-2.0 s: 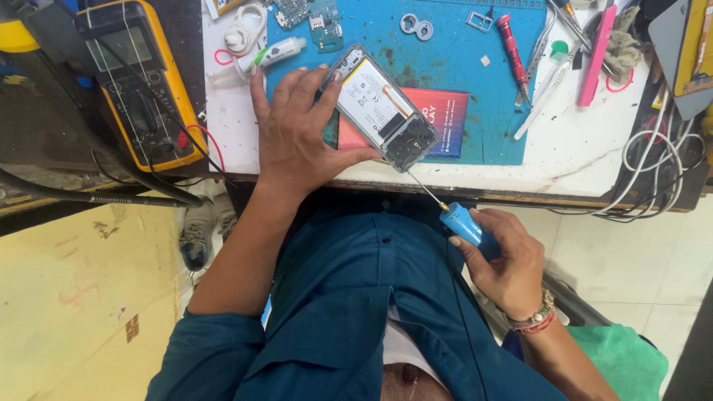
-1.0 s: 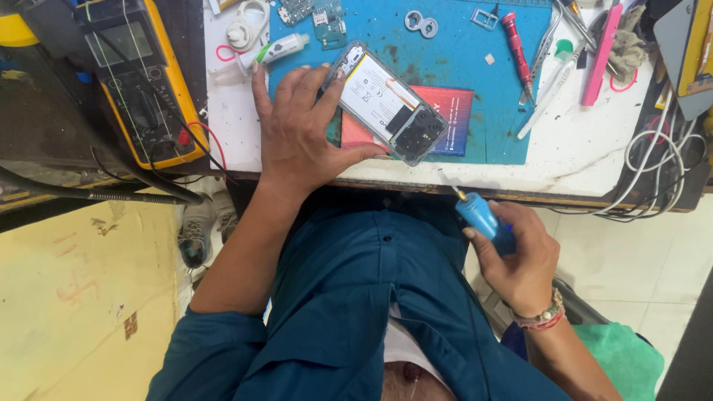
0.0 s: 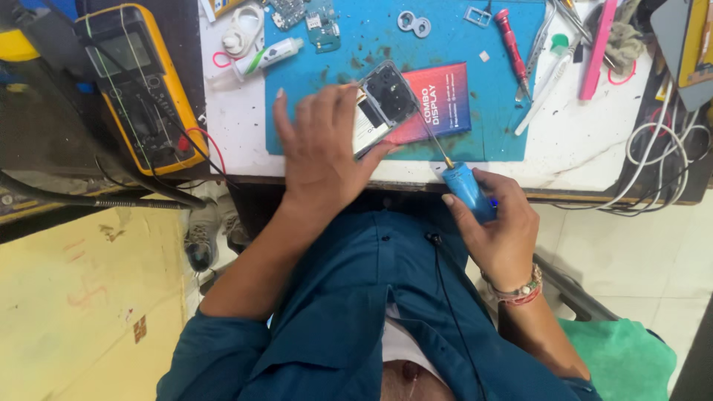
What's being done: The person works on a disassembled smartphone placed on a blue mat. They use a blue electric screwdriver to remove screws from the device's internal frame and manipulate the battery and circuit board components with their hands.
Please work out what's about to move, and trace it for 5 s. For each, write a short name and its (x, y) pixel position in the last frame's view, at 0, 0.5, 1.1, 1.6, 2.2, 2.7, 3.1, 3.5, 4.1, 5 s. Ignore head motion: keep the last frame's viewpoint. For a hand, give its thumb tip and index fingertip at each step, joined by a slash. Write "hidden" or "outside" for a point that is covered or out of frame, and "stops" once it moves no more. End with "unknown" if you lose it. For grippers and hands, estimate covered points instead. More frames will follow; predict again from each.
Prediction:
disassembled smartphone: (359, 115) (350, 122) (351, 122) (353, 120) (352, 122) (352, 120) (352, 122) (352, 121) (352, 122) (335, 120)
blue electric screwdriver: (469, 193) (463, 186) (463, 184) (458, 169) (463, 183) (461, 175) (453, 163) (452, 155) (448, 154) (479, 132)
left hand: (393, 146)/(356, 89) (386, 147)/(404, 111) (385, 147)/(404, 111) (386, 144)/(404, 108) (388, 145)/(404, 107) (388, 145)/(404, 108) (389, 146)/(403, 110) (389, 147)/(404, 108) (390, 147)/(405, 108) (364, 160)/(385, 131)
right hand: (451, 199)/(478, 174) (446, 189)/(470, 167) (446, 185)/(471, 163) (444, 175)/(467, 155) (449, 186)/(472, 163) (446, 181)/(469, 156) (439, 170)/(460, 143) (436, 162)/(459, 136) (433, 163)/(455, 134) (469, 147)/(479, 113)

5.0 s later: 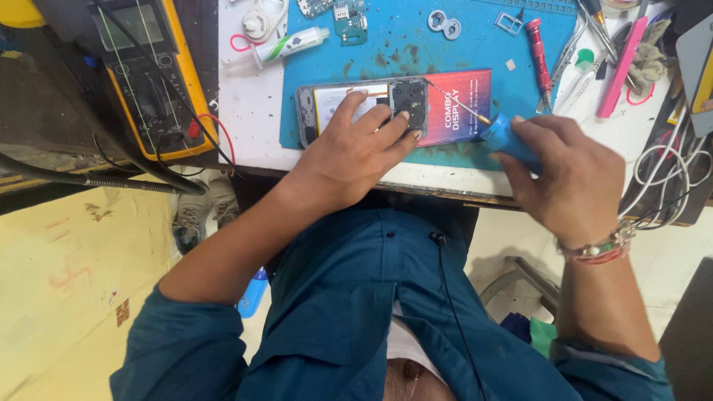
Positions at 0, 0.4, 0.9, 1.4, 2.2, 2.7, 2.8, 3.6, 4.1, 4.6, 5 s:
disassembled smartphone: (362, 113) (361, 112) (361, 110) (361, 110) (360, 108) (361, 108) (360, 107) (361, 105) (362, 105) (390, 108) (420, 116)
blue electric screwdriver: (513, 141) (518, 121) (504, 111) (484, 105) (449, 103) (407, 93) (397, 92) (389, 114) (499, 125) (669, 127) (649, 128)
red and blue Combo Display box: (428, 109) (428, 109) (428, 109) (428, 109) (428, 109) (428, 109) (428, 109) (428, 109) (428, 109) (428, 109) (458, 105)
metal tweezers: (565, 58) (565, 58) (565, 58) (565, 58) (565, 58) (565, 58) (565, 58) (565, 58) (565, 58) (565, 58) (575, 41)
left hand: (388, 158)/(413, 130) (386, 158)/(409, 135) (387, 157)/(409, 132) (385, 161)/(409, 132) (386, 162)/(408, 132) (384, 162)/(407, 132) (383, 162)/(408, 131) (372, 153)/(404, 133) (377, 154)/(412, 125) (394, 149)/(391, 60) (419, 152)/(407, 65)
right hand: (499, 156)/(515, 122) (508, 137)/(514, 105) (497, 127)/(501, 95) (481, 125)/(479, 91) (442, 125)/(442, 92) (415, 117)/(397, 81) (411, 118)/(387, 79) (413, 138)/(379, 100) (481, 139)/(511, 108) (601, 100)/(628, 87) (563, 53)/(578, 57)

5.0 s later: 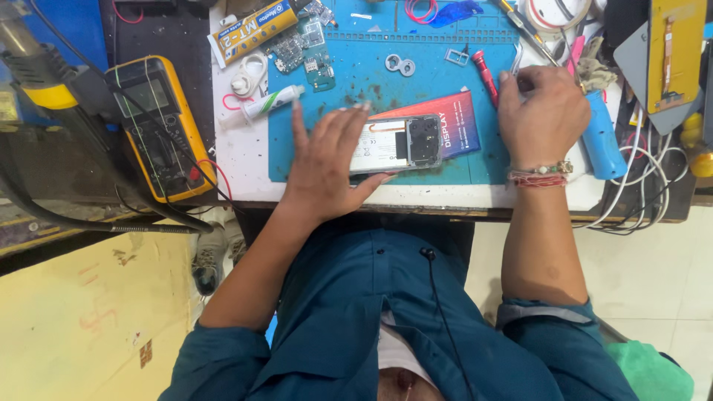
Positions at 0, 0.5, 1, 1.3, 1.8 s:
metal tweezers: (516, 65) hidden hidden hidden (456, 141)
left hand: (387, 175)/(361, 104) (386, 184)/(367, 139) (383, 192)/(387, 156) (382, 188)/(387, 156) (382, 184)/(386, 153)
right hand: (507, 76)/(522, 77) (430, 117)/(433, 109) (360, 135)/(358, 132) (387, 135)/(385, 129) (464, 148)/(466, 149)

